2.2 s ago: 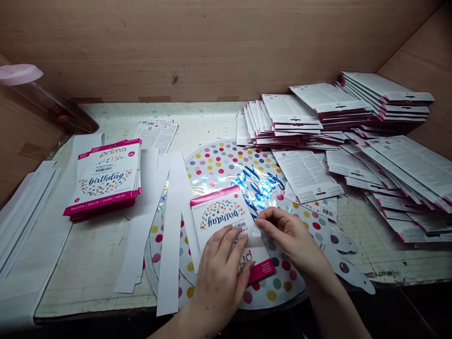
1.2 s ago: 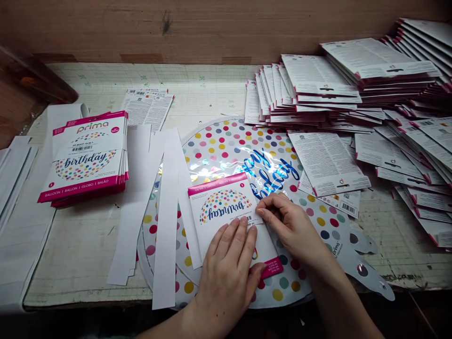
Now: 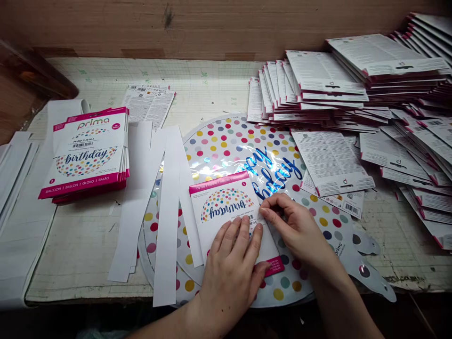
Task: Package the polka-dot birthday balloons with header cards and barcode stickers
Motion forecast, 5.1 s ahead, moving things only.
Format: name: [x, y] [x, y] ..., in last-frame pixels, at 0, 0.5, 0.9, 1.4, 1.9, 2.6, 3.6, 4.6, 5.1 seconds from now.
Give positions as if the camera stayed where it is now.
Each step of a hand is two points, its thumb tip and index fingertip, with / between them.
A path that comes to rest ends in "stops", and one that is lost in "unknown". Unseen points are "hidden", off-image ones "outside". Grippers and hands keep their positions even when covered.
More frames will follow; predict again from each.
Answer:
banded bundle of pink and white balloon packs: [233, 227] [233, 227] [233, 228] [233, 227] [233, 227] [232, 229] [231, 240] hidden [28, 140]
left hand: [267, 257]/[262, 226] [265, 260]/[262, 229] [265, 259]/[261, 227] [266, 260]/[260, 226] [266, 257]/[259, 225] [265, 257]/[259, 226] [247, 263]/[248, 230] outside/[205, 269] outside
right hand: [264, 207]/[263, 212] [263, 208]/[261, 215] [262, 208]/[261, 216] [262, 209]/[262, 216] [261, 209]/[260, 216] [262, 208]/[261, 214] [265, 244]/[256, 228] unknown

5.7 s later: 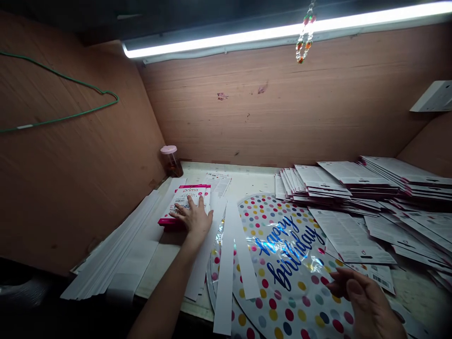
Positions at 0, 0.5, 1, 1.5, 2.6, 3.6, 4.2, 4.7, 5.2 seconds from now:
white paper strip: [225, 266] [227, 263] [265, 252] [264, 253] [236, 252] [274, 244] stops
white paper strip: [244, 254] [241, 247] [295, 256] [309, 261] [321, 272] stops
white paper strip: hidden hidden hidden hidden [287, 252] [286, 256] [296, 260] stops
white paper strip: [202, 264] [202, 264] [202, 264] [202, 264] [202, 264] [202, 241] [224, 256] [252, 254] [255, 252]
left hand: [211, 211]/[201, 198] [228, 267]/[228, 244] [275, 275]/[272, 248] [268, 254]/[257, 242] [237, 249]/[227, 245] [202, 250]/[190, 250] [226, 252]/[221, 260] [253, 268]/[244, 262] [232, 246]/[223, 243]
right hand: [349, 279]/[340, 273] [249, 282]/[245, 260] [285, 310]/[295, 281] [292, 294]/[295, 269] [277, 294]/[279, 271] [259, 298]/[258, 273] [257, 271]/[254, 259] [251, 252]/[257, 253] [254, 248]/[260, 238]

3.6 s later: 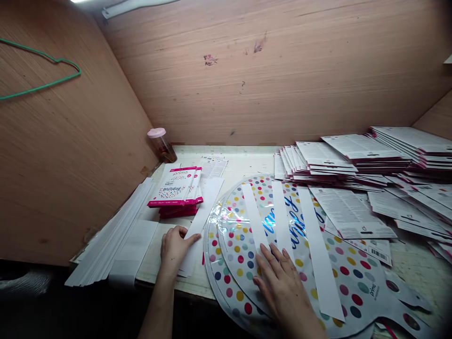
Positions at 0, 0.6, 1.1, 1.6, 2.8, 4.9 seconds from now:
white paper strip: [283, 235] [292, 238] stops
white paper strip: [198, 226] [218, 242] [248, 238] [251, 235] [249, 226] [249, 226]
white paper strip: hidden hidden hidden [227, 227] [236, 227] [236, 227]
left hand: [199, 234]/[187, 235] [220, 238]/[217, 244] [249, 252]/[240, 245] [228, 230]/[220, 227] [142, 301]/[137, 300] unknown
right hand: [255, 277]/[255, 254] [253, 254]/[250, 241] [247, 236]/[253, 236] [250, 230]/[257, 220] outside outside

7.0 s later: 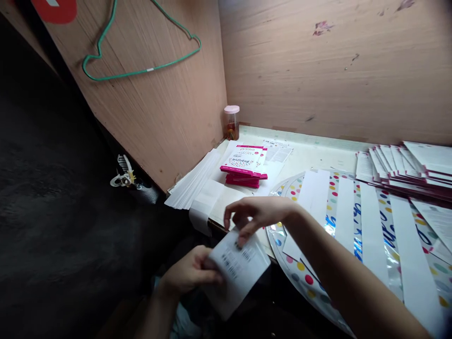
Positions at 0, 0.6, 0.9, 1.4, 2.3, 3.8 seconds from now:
long backing strip of barcode labels: [237, 266] [239, 223] [254, 221] [257, 220] stops
white barcode sticker: hidden [242, 228] [258, 218] [260, 215] [228, 212] [219, 200]
left hand: [217, 286]/[226, 278] [233, 203]/[238, 205] [260, 195]/[259, 194] [260, 193]/[256, 194] [264, 193]/[256, 194] [263, 195]/[258, 195]
right hand: [241, 252]/[228, 238] [258, 226]/[259, 215] [274, 219]/[272, 212] [276, 216]/[276, 214] [256, 212]/[270, 202] [263, 251]/[257, 248]

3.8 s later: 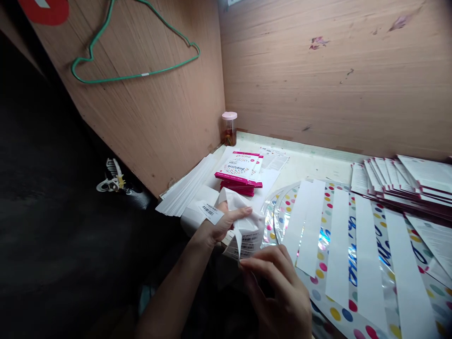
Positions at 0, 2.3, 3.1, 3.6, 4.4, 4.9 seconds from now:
long backing strip of barcode labels: [246, 231] [253, 229] [236, 233] [235, 231] [235, 230] [232, 228]
white barcode sticker: [209, 211] [224, 229] [197, 226] [198, 209] [198, 218] [193, 214]
white barcode sticker: [238, 244] [217, 256] [181, 255] [185, 231] [182, 242] [180, 240]
white barcode sticker: hidden hidden [237, 234] [211, 295] [191, 274] [190, 268]
white barcode sticker: hidden hidden hidden hidden [240, 227] [233, 235]
left hand: [254, 208]/[250, 206] [259, 217]/[249, 197] [246, 220]/[242, 216] [243, 207]/[243, 206] [243, 210]/[243, 209] [237, 204]/[238, 202]
right hand: [251, 270]/[244, 269] [246, 257]/[257, 238] [254, 236]/[252, 236] [232, 286]/[239, 292] [254, 230]/[253, 222] [251, 253]/[246, 254]

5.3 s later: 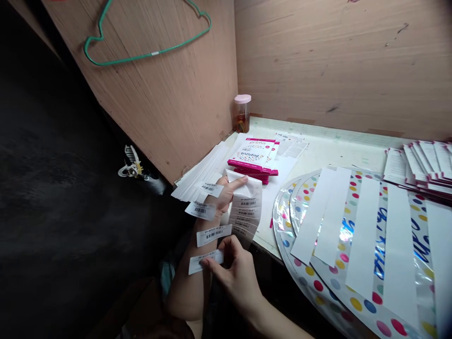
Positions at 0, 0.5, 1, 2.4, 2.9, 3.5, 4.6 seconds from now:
white barcode sticker: [210, 189] [210, 198] [209, 201] hidden hidden hidden hidden
white barcode sticker: [201, 210] [194, 219] [197, 224] hidden hidden hidden hidden
white barcode sticker: [214, 234] [204, 246] [208, 250] hidden hidden hidden hidden
white barcode sticker: [206, 261] [190, 274] [194, 278] hidden hidden hidden hidden
left hand: [252, 177]/[251, 176] [255, 195]/[253, 194] [255, 195]/[252, 190] unknown
right hand: [206, 264]/[222, 257] [263, 214]/[265, 206] [266, 214]/[261, 212] outside unknown

